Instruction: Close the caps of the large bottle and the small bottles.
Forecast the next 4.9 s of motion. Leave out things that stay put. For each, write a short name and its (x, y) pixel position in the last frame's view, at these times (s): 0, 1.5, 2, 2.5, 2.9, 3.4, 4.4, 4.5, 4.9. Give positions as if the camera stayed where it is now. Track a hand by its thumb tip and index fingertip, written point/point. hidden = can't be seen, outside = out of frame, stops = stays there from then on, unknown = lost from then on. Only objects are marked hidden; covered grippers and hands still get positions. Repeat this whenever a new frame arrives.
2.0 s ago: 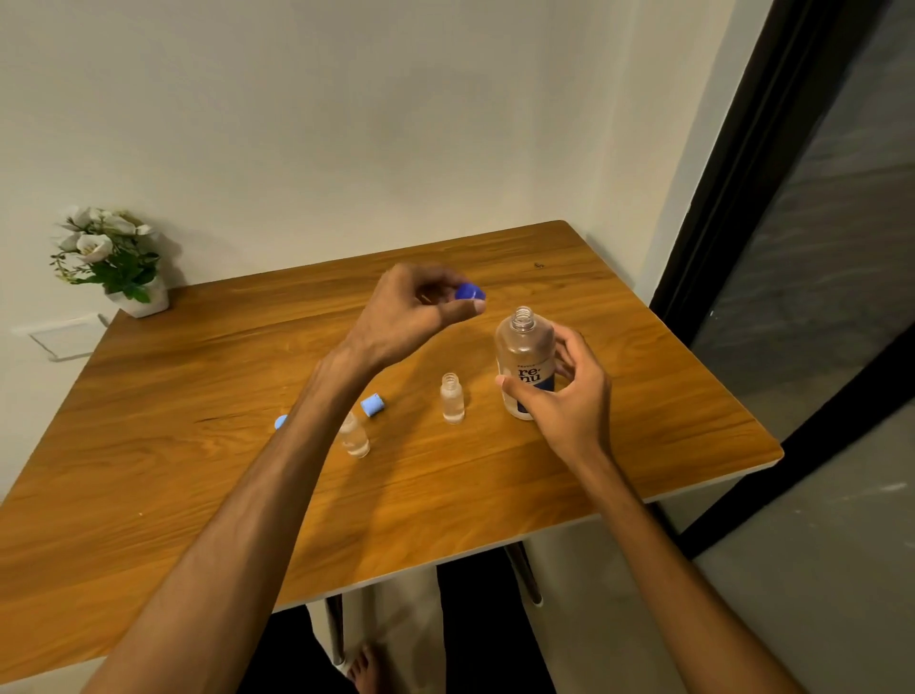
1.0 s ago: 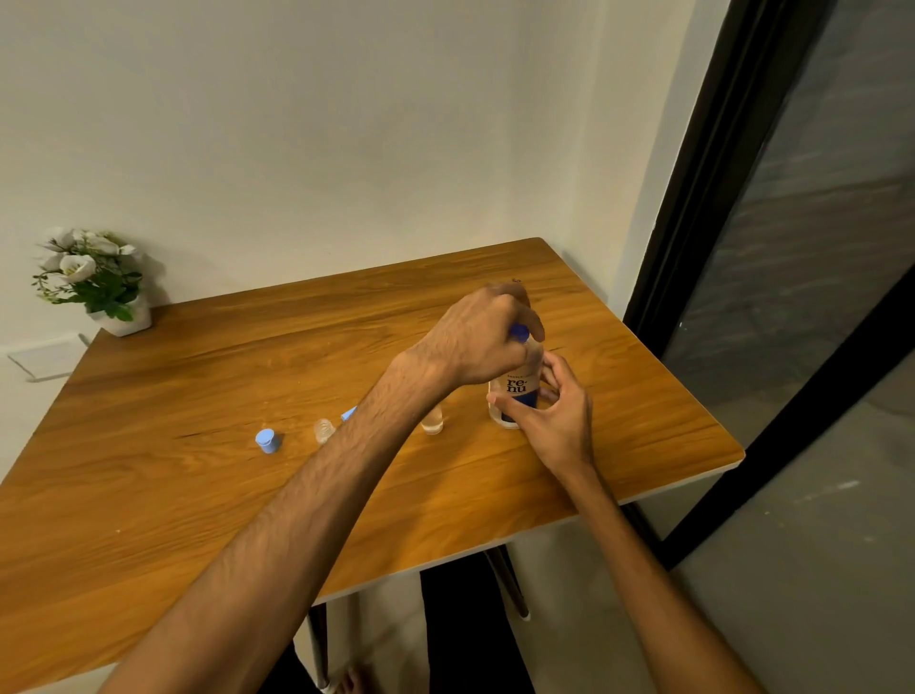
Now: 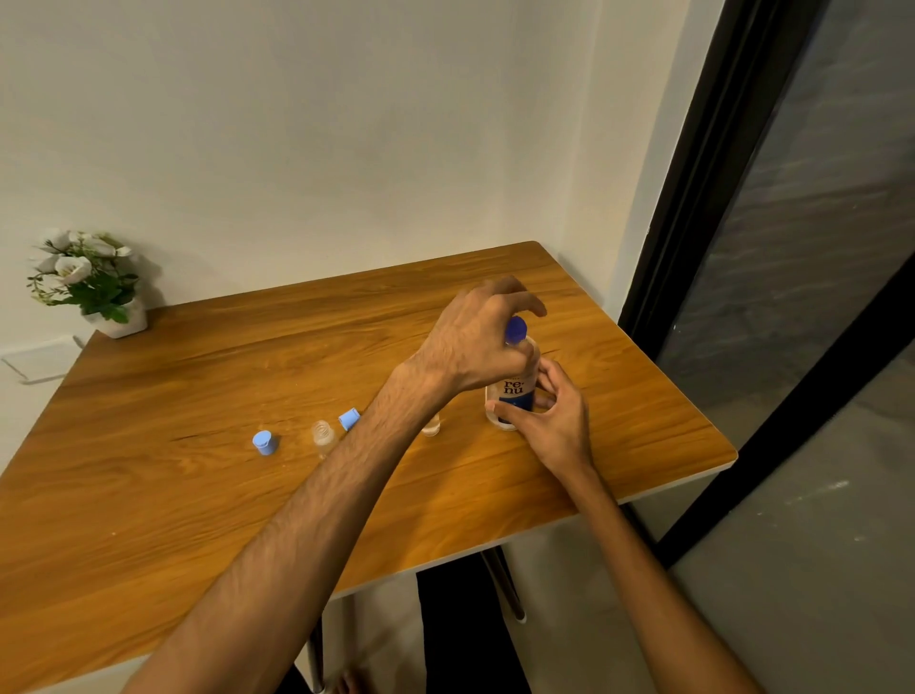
small light blue cap: (349, 418) (349, 418) (350, 422) (351, 426) (425, 367) (425, 404) stops
left hand: (529, 341)/(535, 316) (525, 334)/(526, 308) (395, 339)/(403, 333) (359, 412)/(358, 390) (437, 372)/(423, 366) (435, 413)/(432, 394) (460, 403)/(417, 403) (459, 410)/(434, 395) (445, 409)/(414, 412)
right hand: (488, 405)/(526, 358) (489, 413)/(528, 361) (461, 422)/(467, 398) (405, 426)/(428, 392) (413, 413)/(428, 399) (424, 443)/(433, 417) (419, 446)/(435, 425) stops

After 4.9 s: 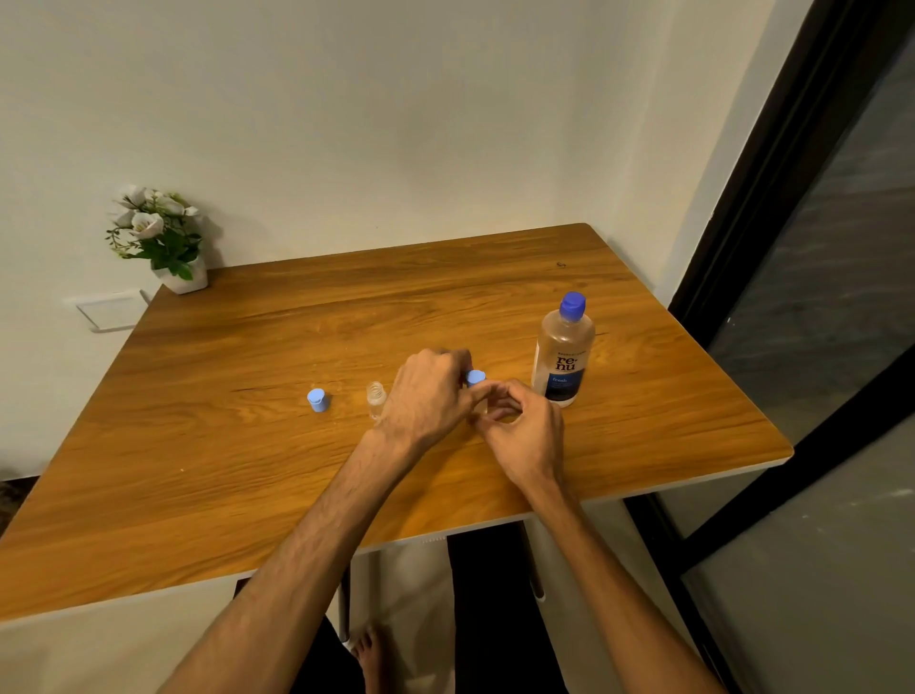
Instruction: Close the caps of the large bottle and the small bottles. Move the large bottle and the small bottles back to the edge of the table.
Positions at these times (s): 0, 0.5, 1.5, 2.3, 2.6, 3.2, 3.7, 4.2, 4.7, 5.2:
small light blue cap: (317, 399) (317, 399) (317, 399) (337, 384) (372, 388) (368, 391) (367, 389) (373, 391) hidden hidden
left hand: (496, 381)/(464, 381) (499, 385)/(482, 366) (412, 365)/(420, 348) (343, 387)/(337, 379) (377, 395)/(369, 386) (376, 401)/(389, 397) (376, 399)/(387, 402) (391, 400)/(378, 370) (422, 395)/(411, 372) (441, 385)/(436, 368)
right hand: (467, 415)/(481, 396) (480, 416)/(480, 405) (470, 394)/(486, 376) (363, 421)/(377, 394) (367, 423)/(381, 399) (377, 420)/(381, 402) (378, 421)/(382, 408) (385, 429)/(383, 402) (460, 398)/(464, 385) (533, 361)/(589, 327)

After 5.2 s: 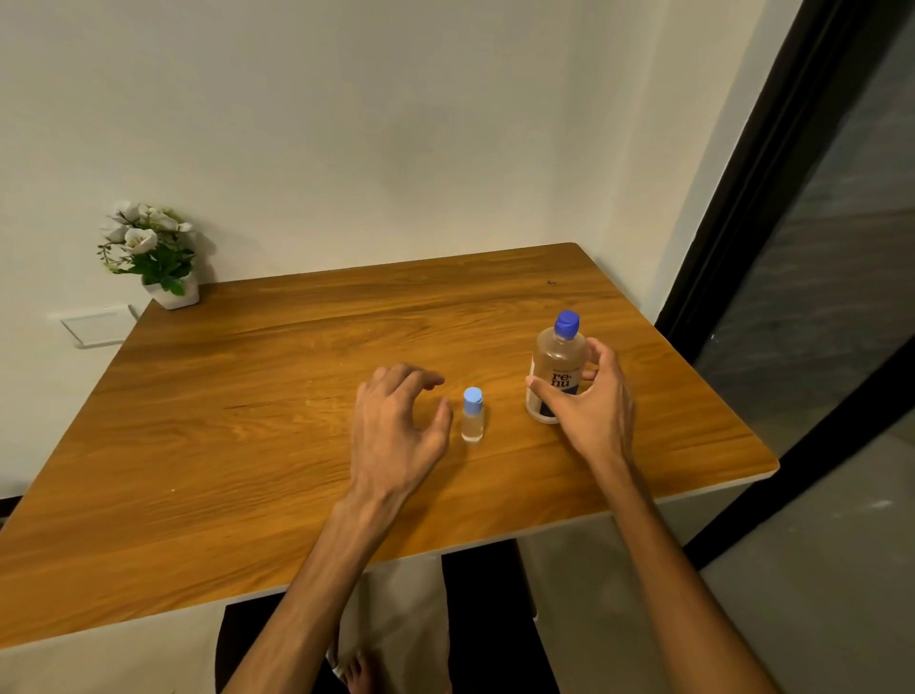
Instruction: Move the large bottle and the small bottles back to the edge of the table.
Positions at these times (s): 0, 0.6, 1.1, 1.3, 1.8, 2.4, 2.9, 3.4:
large clear bottle with blue label: (556, 375) (363, 261) (232, 258) stops
dark blue bottle cap: (566, 325) (359, 199) (218, 213) (207, 216) stops
small clear bottle: (472, 424) (472, 424) (472, 424) (472, 424) (472, 424) (469, 423) (325, 297) (299, 263)
small clear bottle: hidden (378, 434) (378, 434) (378, 434) (378, 434) (380, 432) (301, 312) (280, 271)
small light blue cap: (473, 399) (473, 399) (473, 399) (473, 399) (473, 399) (471, 402) (322, 276) (294, 245)
small light blue cap: hidden (373, 411) (373, 411) (373, 411) (373, 411) (377, 411) (294, 293) (274, 253)
left hand: (440, 402)/(435, 385) (315, 327)/(314, 321) (256, 332)/(256, 325) (262, 348)/(264, 339) (319, 357)/(322, 352) (392, 436)/(381, 405) (306, 312)/(296, 302) (287, 272)/(279, 270)
right hand: (529, 378)/(583, 344) (333, 261)/(370, 229) (211, 261)/(246, 238) (209, 266)/(242, 246) (305, 293)/(311, 285) (453, 430)/(465, 398) (314, 297)/(325, 300) (294, 271)/(305, 267)

